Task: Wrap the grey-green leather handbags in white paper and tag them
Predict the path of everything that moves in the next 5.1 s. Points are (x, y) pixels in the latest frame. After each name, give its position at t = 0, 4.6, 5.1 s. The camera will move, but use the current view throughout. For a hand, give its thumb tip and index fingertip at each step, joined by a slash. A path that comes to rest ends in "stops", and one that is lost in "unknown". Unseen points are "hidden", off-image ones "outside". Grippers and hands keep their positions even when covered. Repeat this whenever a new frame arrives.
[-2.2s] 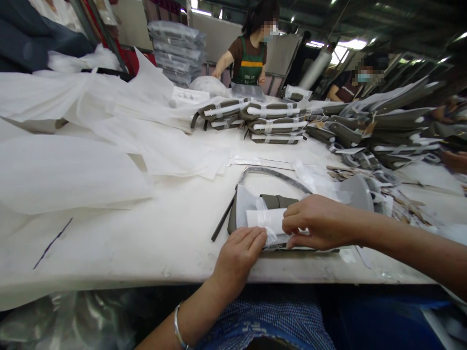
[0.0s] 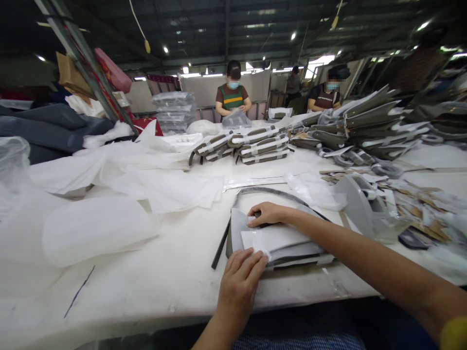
grey-green handbag wrapped in white paper: (276, 236) (266, 235) (267, 231)
left hand: (257, 271)/(267, 258) (206, 157)/(207, 166) (275, 158)/(276, 186)
right hand: (248, 227)/(248, 220) (336, 243)/(333, 241) (340, 246)/(328, 231)

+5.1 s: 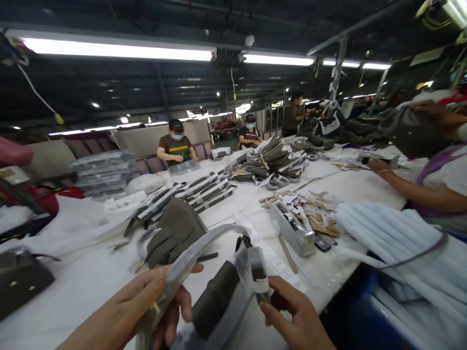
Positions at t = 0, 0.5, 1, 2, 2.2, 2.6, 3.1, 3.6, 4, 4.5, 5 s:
grey-green handbag wrapped in white paper: (215, 303) (226, 304) (225, 315) (229, 318) (225, 317) (224, 291) (215, 290) (214, 298) (213, 298) (214, 300) (215, 304)
coiled shoulder strap in plastic wrap: (258, 275) (239, 251) (217, 264) (225, 258) (221, 257) (212, 241) (207, 247) (208, 244) (207, 246) (213, 244) (216, 243)
small paper strip: hidden hidden hidden hidden hidden hidden hidden (262, 248) (255, 256) (238, 247) (218, 245)
left hand: (172, 264)/(195, 269) (207, 246)/(223, 245) (215, 259)/(214, 253) (219, 254)/(224, 258) (219, 253)/(224, 250) (205, 234)/(205, 229) (198, 248)/(201, 243) (198, 242)/(204, 238) (196, 243)/(202, 239) (207, 244)/(213, 239) (215, 248)/(219, 236)
right hand: (265, 299)/(258, 281) (239, 277)/(239, 260) (215, 286)/(206, 265) (218, 289)/(215, 274) (217, 293)/(215, 273) (310, 215)/(307, 213) (312, 208)/(311, 207) (267, 253)/(261, 250) (260, 264)/(261, 262) (248, 256)/(247, 262) (218, 254)/(209, 246)

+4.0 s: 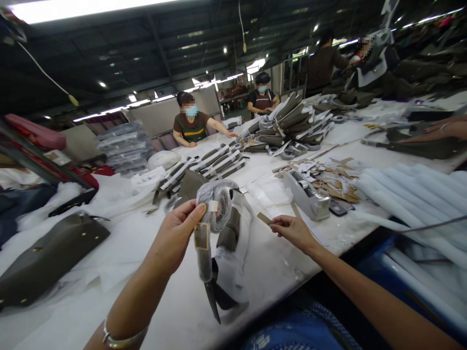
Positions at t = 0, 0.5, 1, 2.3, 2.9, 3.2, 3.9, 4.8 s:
grey-green handbag wrapped in white paper: (228, 251) (228, 254) (229, 260) (218, 272) (229, 259) (239, 254) (237, 251) (229, 252)
coiled shoulder strap in plastic wrap: (217, 208) (222, 206) (225, 205) (225, 222) (228, 223) (228, 224) (228, 225) (213, 220)
small paper strip: (265, 220) (248, 210) (227, 207) (222, 208) (219, 208) (221, 211) (227, 218) (208, 219)
left hand: (207, 205)/(213, 203) (216, 205)/(223, 202) (224, 209)/(228, 199) (221, 211)/(217, 202) (216, 214)/(218, 198) (224, 228)/(219, 198) (229, 220)/(221, 207) (209, 221)/(198, 209)
right hand: (270, 226)/(271, 225) (257, 217)/(256, 222) (227, 213)/(219, 208) (225, 208)/(223, 213) (222, 211)/(230, 212) (223, 214)/(231, 217) (257, 209)/(250, 206) (327, 206)/(328, 208)

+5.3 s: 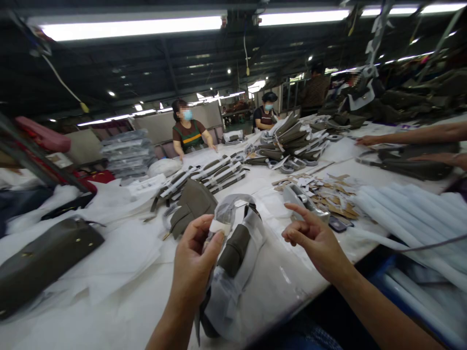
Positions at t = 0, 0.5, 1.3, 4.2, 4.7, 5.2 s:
grey-green handbag wrapped in white paper: (230, 267) (223, 284) (225, 278) (225, 257) stops
coiled shoulder strap in plastic wrap: (221, 231) (225, 234) (228, 232) (232, 239) stops
small paper strip: (218, 227) (225, 228) (226, 228) stops
hang tag with string loop: hidden hidden hidden hidden (328, 205) (331, 189)
piece of clear tape: (286, 220) (226, 221) (234, 222) hidden hidden hidden
left hand: (221, 230)/(211, 217) (228, 239)/(218, 222) (224, 232)/(215, 214) unknown
right hand: (286, 228)/(285, 205) (229, 234)/(232, 202) (243, 228)/(248, 197) (313, 184)/(316, 185) (332, 206)/(332, 206) (329, 180)/(324, 181)

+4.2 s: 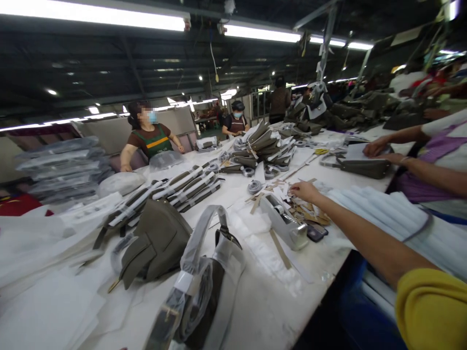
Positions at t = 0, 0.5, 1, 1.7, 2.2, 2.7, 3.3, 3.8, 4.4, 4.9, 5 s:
hang tag with string loop: hidden (305, 215) (308, 203) (297, 315) (302, 327) (292, 324) (292, 342) (281, 317) (265, 347) outside outside
right hand: (288, 193)/(291, 193) (308, 216)/(307, 215) (305, 195)/(299, 194) (290, 285)/(268, 249) (293, 294)/(269, 257) (302, 300)/(294, 287) (312, 297)/(298, 291) (317, 302)/(303, 294) (311, 313)/(298, 304) (297, 339)/(287, 312) outside/(284, 303)

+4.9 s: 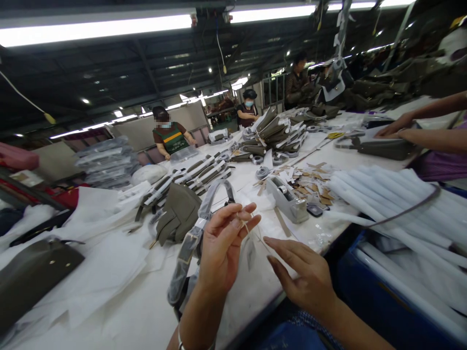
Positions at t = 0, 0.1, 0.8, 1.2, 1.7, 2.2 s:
hang tag with string loop: (251, 253) (253, 257) (248, 307) (236, 292) (205, 277) (207, 279)
left hand: (240, 220)/(238, 208) (242, 221)/(240, 208) (190, 277)/(199, 252) (153, 276)/(163, 260) (184, 279)/(191, 272) (134, 277)/(145, 280)
right hand: (276, 258)/(268, 237) (270, 266)/(267, 233) (235, 293)/(232, 299) (212, 276)/(214, 282) (190, 275)/(188, 272) (209, 282)/(206, 279)

